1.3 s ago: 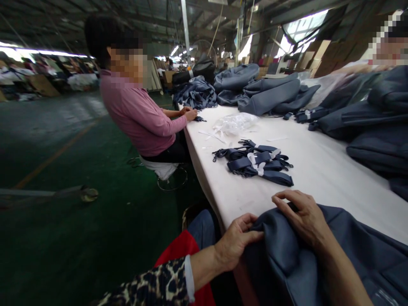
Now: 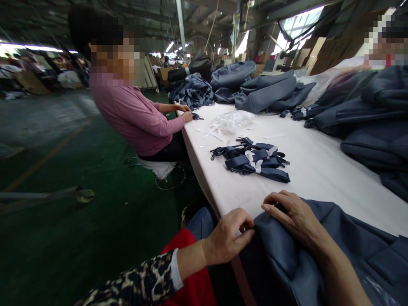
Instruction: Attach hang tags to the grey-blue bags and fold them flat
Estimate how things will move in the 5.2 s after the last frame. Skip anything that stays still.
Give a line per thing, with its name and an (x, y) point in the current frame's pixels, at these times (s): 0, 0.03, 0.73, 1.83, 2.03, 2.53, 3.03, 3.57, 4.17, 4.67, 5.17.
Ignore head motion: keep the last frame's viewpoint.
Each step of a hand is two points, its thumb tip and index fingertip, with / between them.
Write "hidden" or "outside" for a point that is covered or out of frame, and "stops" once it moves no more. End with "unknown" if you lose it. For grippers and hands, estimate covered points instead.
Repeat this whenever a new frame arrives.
grey-blue bag with clear window pocket: (344, 263) (345, 265) (355, 281) hidden hidden hidden hidden hidden hidden hidden hidden
left hand: (253, 230)/(252, 231) (252, 231)/(251, 231) (265, 239)/(262, 220) (279, 254)/(312, 261) (286, 262)/(306, 271) (284, 249)/(299, 241) outside outside outside unknown
right hand: (260, 204)/(265, 209) (260, 205)/(265, 211) (264, 199)/(267, 195) outside outside outside outside outside unknown

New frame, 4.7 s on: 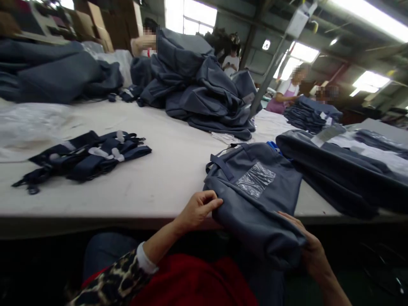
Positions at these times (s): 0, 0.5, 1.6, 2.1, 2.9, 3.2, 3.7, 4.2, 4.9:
grey-blue bag with clear window pocket: (256, 196) (255, 179) (246, 172) (245, 173) (239, 174) (240, 177) (242, 166) (219, 164) (220, 165)
left hand: (225, 203)/(214, 211) (209, 170)/(206, 171) (205, 196)/(203, 189) (203, 198)/(189, 188) (199, 196)/(200, 192) (195, 199)/(194, 194) (194, 178)/(194, 176) (183, 173)/(182, 170) (187, 169)/(190, 170)
right hand: (287, 237)/(280, 219) (252, 208)/(244, 196) (217, 187)/(217, 172) (206, 185)/(212, 180) (189, 156)/(188, 147) (180, 164)/(191, 163) (186, 139)/(195, 147) (174, 151)/(175, 148) (191, 172)/(186, 167)

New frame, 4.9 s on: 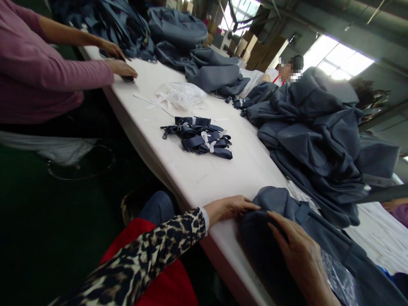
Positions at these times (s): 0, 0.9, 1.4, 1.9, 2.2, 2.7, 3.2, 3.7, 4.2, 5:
grey-blue bag with clear window pocket: (319, 259) (332, 281) outside outside outside outside outside outside outside outside
left hand: (261, 211)/(259, 212) (257, 208)/(251, 200) (257, 240)/(251, 232) (264, 229)/(251, 224) (266, 234)/(261, 230) (257, 242)/(252, 237) outside/(273, 298) (254, 274)/(281, 277) (269, 256)/(289, 258) (273, 241)/(288, 249)
right hand: (272, 226)/(267, 214) (284, 245)/(298, 229) (294, 282)/(296, 259) (271, 285)/(283, 269) (267, 287)/(281, 272) (268, 293)/(293, 287) outside outside (283, 275)/(278, 284) (288, 279)/(270, 286)

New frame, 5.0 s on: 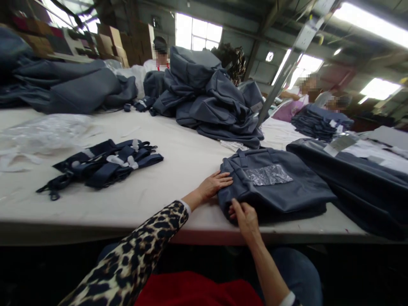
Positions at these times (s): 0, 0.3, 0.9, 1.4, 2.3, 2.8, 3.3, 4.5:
grey-blue bag with clear window pocket: (271, 183) (267, 186) (265, 188) (260, 192) (268, 176) outside (267, 225) (233, 215)
left hand: (221, 189)/(231, 186) (216, 191)/(216, 175) (224, 195)/(220, 191) (208, 180)/(207, 174) unknown
right hand: (231, 203)/(229, 216) (239, 204)/(237, 186) (234, 189)/(234, 184) (213, 210)/(217, 187) (268, 236)/(298, 194) unknown

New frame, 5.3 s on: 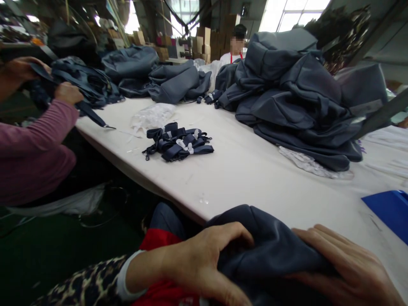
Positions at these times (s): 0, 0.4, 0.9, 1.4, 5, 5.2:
grey-blue bag with clear window pocket: (268, 263) (271, 264) (262, 267) (262, 267) outside outside
left hand: outside/(252, 255) (252, 277)/(267, 253) (250, 251)/(253, 211) (256, 242)/(251, 224) outside outside/(275, 302)
right hand: (287, 267)/(291, 248) (292, 281)/(288, 251) unknown

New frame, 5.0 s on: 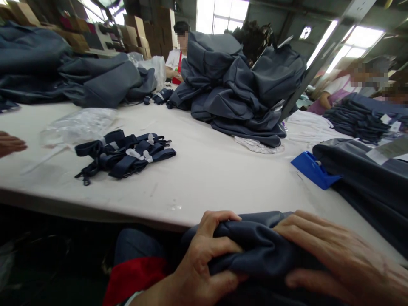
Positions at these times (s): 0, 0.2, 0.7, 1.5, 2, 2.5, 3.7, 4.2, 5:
grey-blue bag with clear window pocket: (261, 263) (265, 262) (258, 266) (259, 266) (254, 276) (259, 279) (257, 280) (308, 250) (253, 220)
left hand: (241, 274)/(248, 264) (240, 273)/(247, 261) (248, 279)/(254, 263) (245, 264)/(247, 258) (243, 244)/(251, 217) (261, 242)/(253, 235) (242, 242)/(231, 211) (210, 121)/(204, 125) (197, 205)/(195, 201)
right hand: (281, 273)/(273, 244) (289, 261)/(272, 234) (277, 238)/(278, 255) (270, 254)/(265, 226) (283, 258)/(275, 258) (285, 276)/(297, 266) (277, 232)/(280, 208) (259, 272)/(262, 226) (230, 263)/(217, 233)

